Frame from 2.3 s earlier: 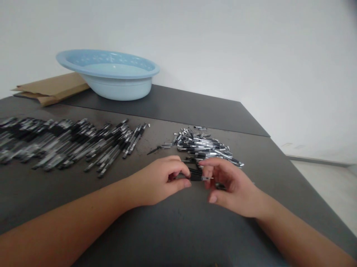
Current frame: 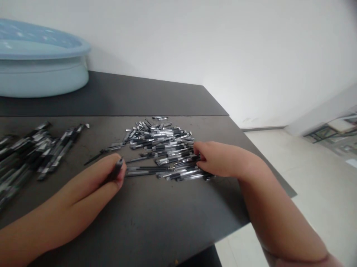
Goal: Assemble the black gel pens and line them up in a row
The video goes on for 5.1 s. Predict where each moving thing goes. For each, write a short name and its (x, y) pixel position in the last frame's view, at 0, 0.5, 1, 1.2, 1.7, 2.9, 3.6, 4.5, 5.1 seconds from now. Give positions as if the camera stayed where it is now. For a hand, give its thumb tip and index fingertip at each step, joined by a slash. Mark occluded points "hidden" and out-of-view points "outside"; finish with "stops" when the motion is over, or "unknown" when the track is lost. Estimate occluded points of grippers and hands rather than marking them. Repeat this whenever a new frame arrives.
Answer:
black gel pen: (117, 169) (116, 182) (121, 186) (117, 183) (119, 182) (123, 177) (127, 169) (136, 175) (137, 179)
silver pen tip: hidden hidden hidden hidden hidden hidden (160, 155) (143, 173) hidden
left hand: (126, 175)/(118, 185) (120, 185)/(117, 194) (113, 196)/(117, 196) (112, 193)/(113, 195) (116, 191)/(116, 194) (119, 190)/(124, 191) (127, 176)/(127, 182) (132, 178)/(132, 182) (136, 182)/(133, 187)
right hand: (202, 162)/(198, 159) (177, 153)/(174, 152) (125, 132)/(124, 131) (126, 133)/(129, 136) (116, 138)/(118, 139) (122, 142)/(123, 144) (157, 160)/(161, 156) (148, 173)/(146, 172) (150, 181)/(138, 179)

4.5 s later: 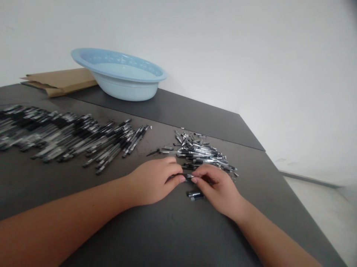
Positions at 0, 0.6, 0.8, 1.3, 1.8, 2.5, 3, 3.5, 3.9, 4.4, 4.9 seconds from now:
black gel pen: (185, 177) (185, 179) (186, 179) (186, 179) (186, 185) (180, 166) (184, 171) (185, 174) (185, 176) (148, 130) (151, 136)
silver pen tip: (190, 177) hidden hidden hidden (199, 181) (192, 163) hidden hidden hidden hidden hidden
clear pen cap: hidden hidden hidden hidden hidden (199, 171) (210, 170) (198, 175) (195, 176) hidden hidden
left hand: (183, 177)/(178, 181) (185, 182)/(180, 185) (186, 183)/(178, 188) (186, 183)/(183, 181) (186, 198)/(193, 155) (182, 174)/(186, 163) (182, 174)/(189, 170) (183, 180)/(188, 177) (183, 179)/(183, 182) (153, 140)/(150, 140) (161, 153)/(160, 157)
right hand: (194, 178)/(193, 177) (195, 186)/(187, 180) (195, 187)/(188, 182) (195, 182)/(191, 183) (188, 188)/(182, 182) (199, 177)/(196, 172) (209, 172)/(209, 165) (203, 179)/(201, 175) (199, 179)/(198, 175) (203, 175)/(205, 159) (201, 176)/(198, 168)

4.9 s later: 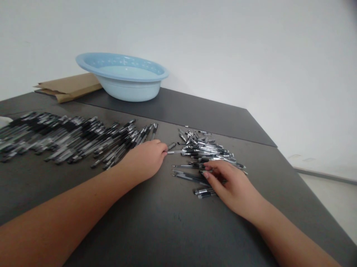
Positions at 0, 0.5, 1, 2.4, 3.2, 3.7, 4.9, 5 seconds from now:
thin black ink refill: hidden hidden hidden hidden (217, 179) (257, 164) (258, 162) (260, 163)
capped black gel pen: (205, 191) (205, 191) (199, 186) stops
left hand: (166, 152)/(165, 156) (164, 156)/(162, 160) (190, 190)/(189, 184) (182, 171)/(181, 178) (192, 181)/(198, 174) (188, 170)/(192, 165) (205, 155)/(202, 156) (205, 155)/(203, 154)
right hand: (208, 175)/(204, 167) (211, 185)/(204, 181) (208, 192)/(204, 191) (207, 193)/(200, 176) (211, 181)/(208, 182) (232, 163)/(225, 165) (236, 160)/(228, 162) (237, 160)/(229, 161)

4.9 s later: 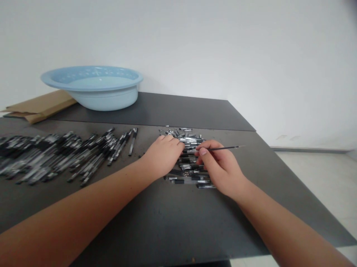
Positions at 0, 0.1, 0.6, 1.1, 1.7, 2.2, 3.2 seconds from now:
thin black ink refill: (220, 148) (222, 148) (215, 165) (209, 177) stops
clear pen barrel with black grip: hidden hidden (160, 165) (164, 178) stops
left hand: (181, 151)/(179, 153) (181, 151)/(179, 151) (157, 161)/(157, 157) (166, 182)/(172, 179) (169, 185)/(174, 184) stops
right hand: (201, 150)/(196, 153) (202, 149)/(197, 152) (192, 168)/(185, 163) (184, 185)/(176, 179) stops

